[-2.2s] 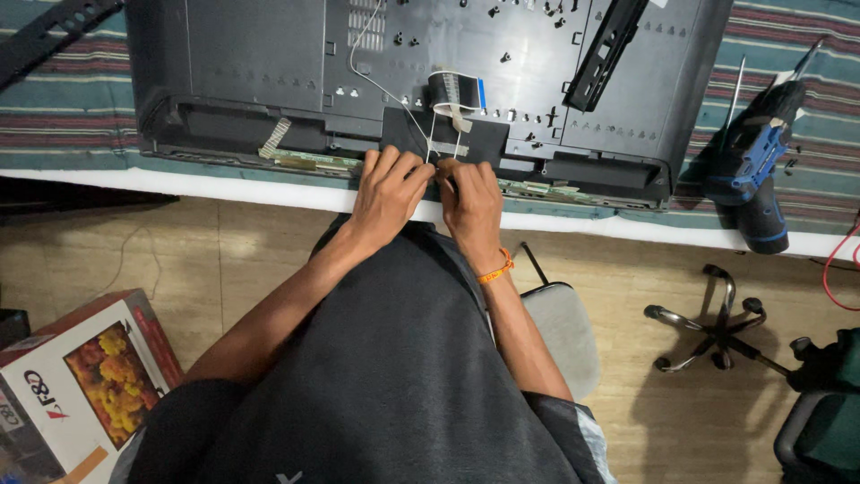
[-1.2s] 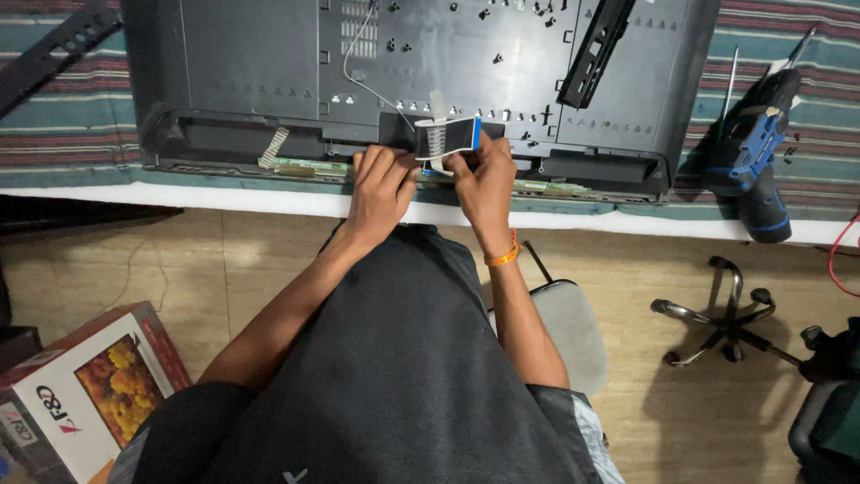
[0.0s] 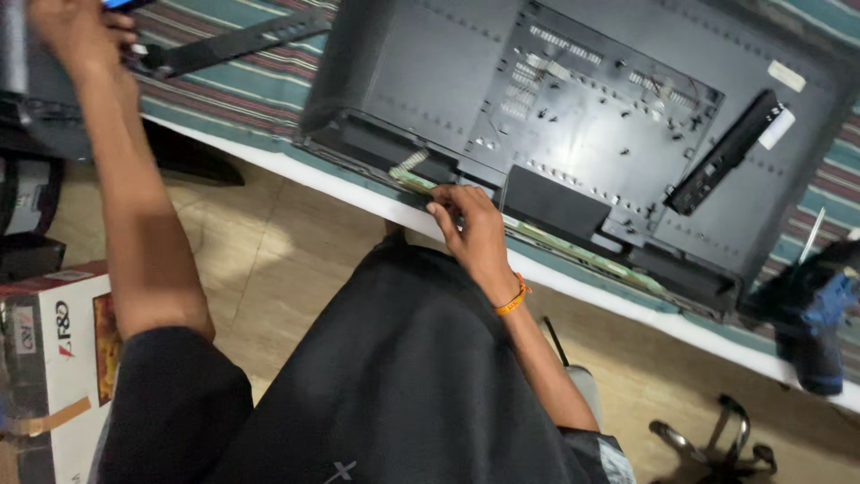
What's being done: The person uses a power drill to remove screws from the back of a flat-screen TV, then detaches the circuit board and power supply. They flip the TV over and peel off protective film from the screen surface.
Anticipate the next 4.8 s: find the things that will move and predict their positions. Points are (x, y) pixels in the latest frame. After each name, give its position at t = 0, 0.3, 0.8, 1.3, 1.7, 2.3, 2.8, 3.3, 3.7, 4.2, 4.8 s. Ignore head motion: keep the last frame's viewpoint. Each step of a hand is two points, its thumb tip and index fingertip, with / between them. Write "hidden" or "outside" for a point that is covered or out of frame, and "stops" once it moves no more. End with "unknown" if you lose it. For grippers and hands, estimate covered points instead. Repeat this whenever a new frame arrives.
ribbon cable with blue end: (118, 4) hidden hidden hidden outside stops
small strip of tape: (410, 163) (404, 160) (399, 157) (393, 153) (401, 155) (404, 152) hidden hidden hidden (311, 219) hidden
left hand: outside outside (295, 132)/(296, 130) (383, 170)/(375, 149) (410, 161)/(399, 146) (408, 164)/(401, 148) (412, 157)/(408, 150) (404, 178)/(401, 164) (404, 175)/(389, 147) (396, 172)/(381, 149) (321, 161)/(359, 162)
right hand: (433, 208)/(439, 194) (402, 181)/(401, 168) (385, 174)/(367, 157) (431, 154)/(432, 141) (442, 158)/(446, 147) (439, 156)/(444, 146) (438, 154)/(443, 142) (420, 169)/(407, 148) (417, 168)/(411, 156) (336, 236)/(341, 228) (334, 225)/(330, 182)

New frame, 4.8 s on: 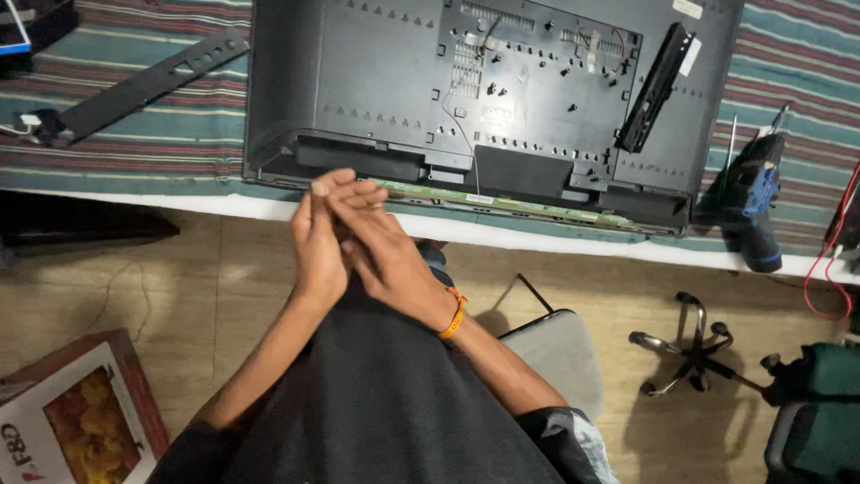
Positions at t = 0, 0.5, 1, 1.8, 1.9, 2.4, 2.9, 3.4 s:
black slotted plastic panel: (654, 87) (654, 87) (654, 87) outside outside stops
black plastic panel with port holes: (152, 83) (152, 83) (152, 83) (166, 59) (153, 56) (79, 20) (155, 24) (155, 24)
left hand: (314, 187)/(348, 177) (151, 129)/(175, 155) unknown
right hand: (349, 247)/(337, 206) (473, 223)/(476, 204) (635, 161)/(654, 154) (264, 39)/(260, 23) (248, 57)/(243, 52) (379, 159)/(373, 155) (456, 189)/(457, 181) (705, 196)/(699, 207)

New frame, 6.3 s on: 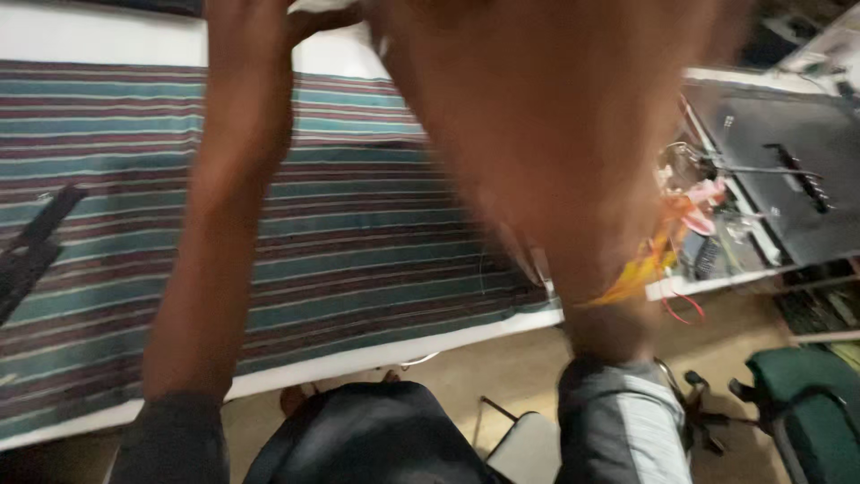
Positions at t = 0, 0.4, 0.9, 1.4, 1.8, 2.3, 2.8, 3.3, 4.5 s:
flat-screen TV: hidden (304, 230) (326, 226) (319, 238) (322, 239) (287, 221) (335, 45) (321, 11) outside
long thin black bezel strip: hidden (389, 342) (376, 328) (368, 332) (367, 334) (370, 268) outside outside outside
left hand: outside (28, 254)/(105, 226) (149, 267)/(128, 250) (236, 374)/(239, 347) (236, 369)/(237, 346) (214, 313)/(212, 290) outside outside outside

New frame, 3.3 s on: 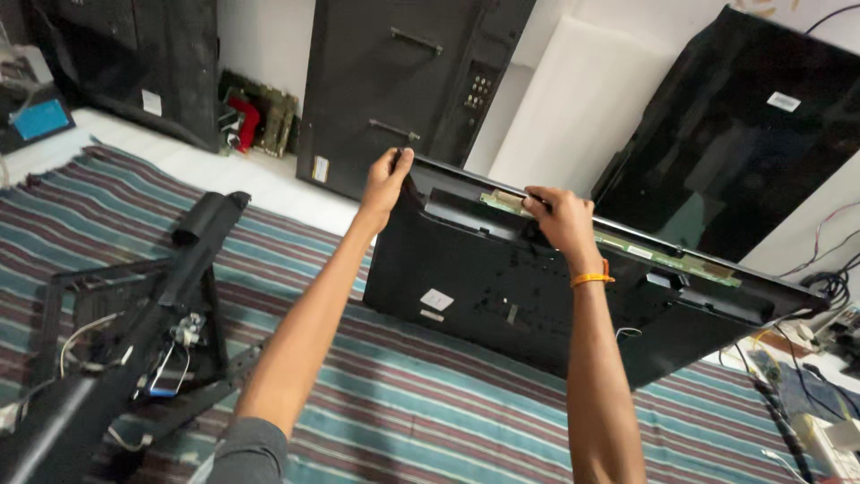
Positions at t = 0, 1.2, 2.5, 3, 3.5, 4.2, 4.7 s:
flat-screen TV: (551, 282) (556, 276) (506, 271) (509, 272) (507, 264) (549, 275) (544, 276)
long thin black bezel strip: (611, 226) (617, 216) (569, 205) (582, 212) (593, 214) (630, 224) (628, 223)
left hand: (415, 137)/(414, 157) (418, 124)/(424, 139) unknown
right hand: (524, 202)/(528, 192) (538, 164)/(535, 166) (776, 272)/(777, 272) (763, 267)/(765, 273) (757, 265)/(762, 269) (751, 264)/(751, 262) (755, 263)/(751, 262)

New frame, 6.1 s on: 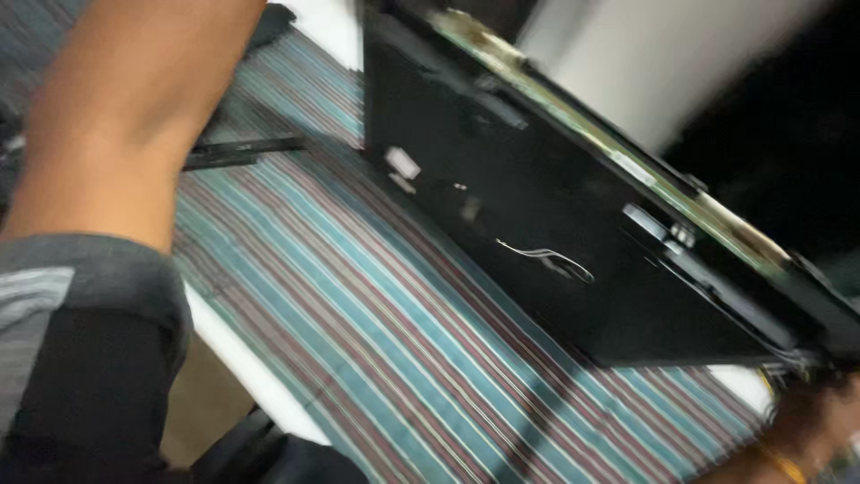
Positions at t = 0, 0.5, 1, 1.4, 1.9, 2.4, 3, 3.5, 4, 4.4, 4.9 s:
flat-screen TV: hidden hidden (586, 232) (419, 313) (390, 339) (418, 337) stops
long thin black bezel strip: hidden outside (58, 2) hidden hidden hidden hidden hidden hidden hidden hidden

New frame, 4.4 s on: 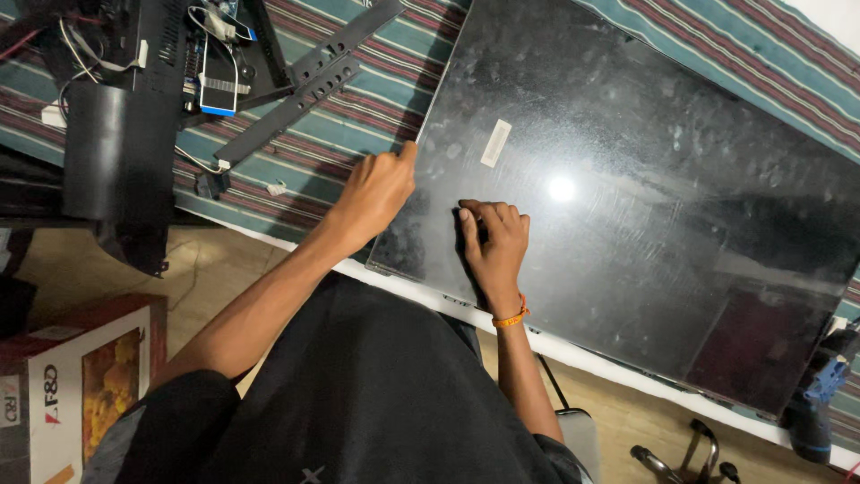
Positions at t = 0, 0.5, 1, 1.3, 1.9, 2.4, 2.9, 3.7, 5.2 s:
left hand: (407, 172)/(401, 162) (402, 167)/(401, 157) (412, 180)/(399, 170) (413, 176)/(399, 162) (399, 193)/(402, 183) (403, 191)/(401, 188) (405, 173)/(414, 165) (407, 169)/(413, 160) (400, 123)/(397, 125)
right hand: (461, 211)/(462, 206) (461, 210)/(462, 205) (463, 211)/(463, 206) (463, 211)/(463, 206) (412, 181)/(408, 166) (419, 172)/(421, 164) (417, 172)/(418, 154) (414, 157)/(418, 150) (437, 153)/(434, 148)

